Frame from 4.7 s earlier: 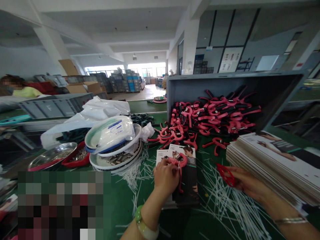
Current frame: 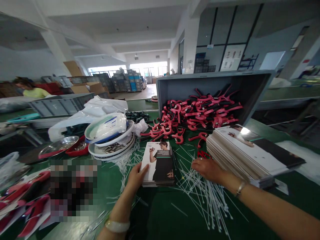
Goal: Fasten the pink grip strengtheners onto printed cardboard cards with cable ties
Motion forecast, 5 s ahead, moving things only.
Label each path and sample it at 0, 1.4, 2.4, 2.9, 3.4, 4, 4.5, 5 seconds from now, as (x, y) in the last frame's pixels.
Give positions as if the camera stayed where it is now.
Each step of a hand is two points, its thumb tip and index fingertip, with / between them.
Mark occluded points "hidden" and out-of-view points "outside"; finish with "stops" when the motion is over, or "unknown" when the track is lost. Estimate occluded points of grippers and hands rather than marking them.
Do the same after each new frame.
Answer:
printed cardboard card: (158, 162) (155, 169) (152, 170) (157, 172) (150, 167) (130, 172) (130, 165) (150, 167)
white cable tie: hidden (164, 156) (156, 174) hidden hidden (136, 160) (135, 164) (143, 164)
left hand: (150, 165)/(149, 162) (150, 172)/(149, 160) (150, 174)/(152, 164) (146, 177)/(151, 168) (140, 169)/(146, 162) (133, 165)/(134, 164) (134, 166)/(134, 164) (140, 168)/(145, 165)
right hand: (196, 168)/(192, 170) (163, 158)/(163, 158) (158, 175)/(151, 174) (164, 162)/(163, 168) (149, 151)/(146, 154) (142, 164)/(138, 166) (140, 167)/(138, 169) (148, 156)/(145, 153)

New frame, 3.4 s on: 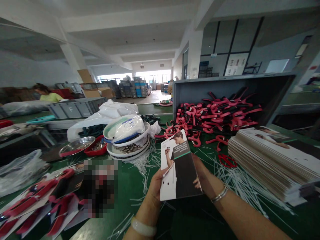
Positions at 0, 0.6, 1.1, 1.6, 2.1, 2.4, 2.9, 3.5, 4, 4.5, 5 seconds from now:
printed cardboard card: (179, 167) (156, 173) (156, 164) (180, 167) (183, 168) (182, 171) (181, 171) (185, 170) (182, 167) (182, 170) (183, 164)
white cable tie: hidden (164, 159) (165, 163) (173, 163) (181, 164) (187, 164) (187, 167) (187, 171) (186, 166) (188, 166) (189, 161)
white cable tie: hidden hidden hidden hidden hidden hidden hidden (207, 164) (200, 168) (203, 166) (196, 167)
left hand: (170, 168)/(173, 162) (158, 165)/(159, 164) (159, 166)/(160, 164) (169, 167)/(172, 165) (176, 168)/(177, 166) (176, 166)/(172, 161) (175, 176)/(166, 162) (176, 177)/(170, 169) (175, 174)/(168, 171) (179, 177)/(175, 170) (180, 174)/(180, 170)
right hand: (177, 150)/(173, 153) (172, 163)/(167, 165) (171, 165)/(168, 168) (181, 154)/(174, 152) (187, 167)/(182, 167) (194, 159)/(192, 158) (222, 177)/(222, 181) (203, 166)/(203, 167) (196, 164)/(195, 170) (196, 164)/(198, 169) (189, 164)/(191, 172)

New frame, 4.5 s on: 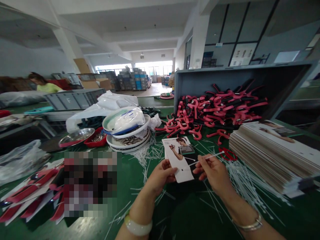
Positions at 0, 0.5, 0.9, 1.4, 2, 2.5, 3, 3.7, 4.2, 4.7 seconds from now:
printed cardboard card: (183, 162) (184, 156) (183, 158) (182, 155) (186, 145) (187, 146) (185, 145) (178, 157) (181, 157) (182, 157)
white cable tie: (189, 159) (190, 153) (189, 154) (188, 151) hidden hidden hidden (185, 156) stops
white cable tie: (205, 159) (198, 159) (201, 161) (196, 156) (190, 151) (192, 156) (191, 156) (177, 167) (183, 166) (185, 166)
pink and black grip strengthener: (221, 133) (221, 133) (221, 133) (221, 133) (221, 133) (221, 133) (221, 133) (221, 133) (221, 133) (214, 125)
left hand: (179, 169)/(176, 162) (180, 166)/(180, 162) (183, 166)/(179, 165) (179, 162)/(176, 161) (192, 149)/(189, 150) (194, 152)/(191, 156) (192, 152)/(188, 157) (176, 164)/(175, 165) (168, 160)/(167, 158) (171, 164)/(170, 155)
right hand: (197, 156)/(199, 161) (190, 156)/(192, 164) (192, 160)/(192, 163) (190, 170)/(185, 164) (199, 160)/(194, 151) (199, 158)/(194, 151) (198, 160)/(193, 153) (188, 173)/(179, 164) (213, 142)/(214, 141) (215, 123)/(212, 126)

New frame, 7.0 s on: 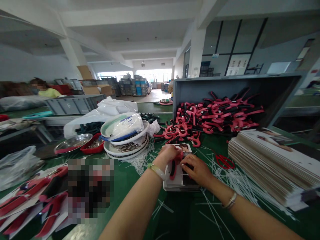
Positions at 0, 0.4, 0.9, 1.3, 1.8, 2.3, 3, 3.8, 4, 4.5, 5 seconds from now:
white cable tie: hidden (181, 154) (181, 154) (181, 155) (181, 155) (181, 154) (180, 155) (177, 158) (176, 159) (181, 165) hidden
pink and black grip strengthener: (180, 159) (180, 158) (180, 159) (180, 159) (180, 159) (180, 159) (179, 159) (177, 161) (176, 161) (177, 161) (174, 162)
right hand: (182, 164)/(180, 165) (181, 156)/(180, 158) (181, 156)/(180, 157) (180, 157)/(180, 158) (180, 157)/(180, 159) (180, 157)/(180, 159) (181, 157)/(179, 154) (181, 165)/(176, 168) (181, 167)/(177, 169) (186, 176)/(184, 172) (179, 177)/(178, 178)

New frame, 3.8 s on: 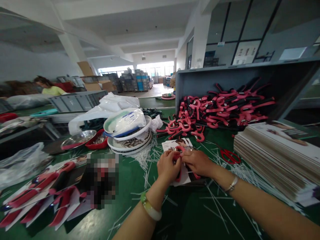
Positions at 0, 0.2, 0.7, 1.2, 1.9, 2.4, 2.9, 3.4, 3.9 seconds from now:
white cable tie: (181, 154) (180, 155) (185, 160) hidden hidden hidden hidden hidden hidden
white cable tie: hidden hidden hidden (171, 170) (177, 166) (178, 167) (178, 167) (178, 169) (180, 167)
left hand: (180, 159)/(179, 154) (181, 157)/(179, 155) (174, 153)/(169, 148) (172, 167)/(170, 162) (170, 169)/(177, 163) (170, 169)/(177, 163) (171, 169)/(177, 164) (174, 168)/(178, 165) (177, 169)/(181, 166)
right hand: (185, 161)/(180, 164) (185, 163)/(181, 165) (191, 172)/(188, 167) (184, 173)/(182, 173) (179, 166)/(179, 168) (180, 167)/(180, 170) (180, 167)/(181, 170) (178, 169)/(180, 173) (182, 169)/(179, 170)

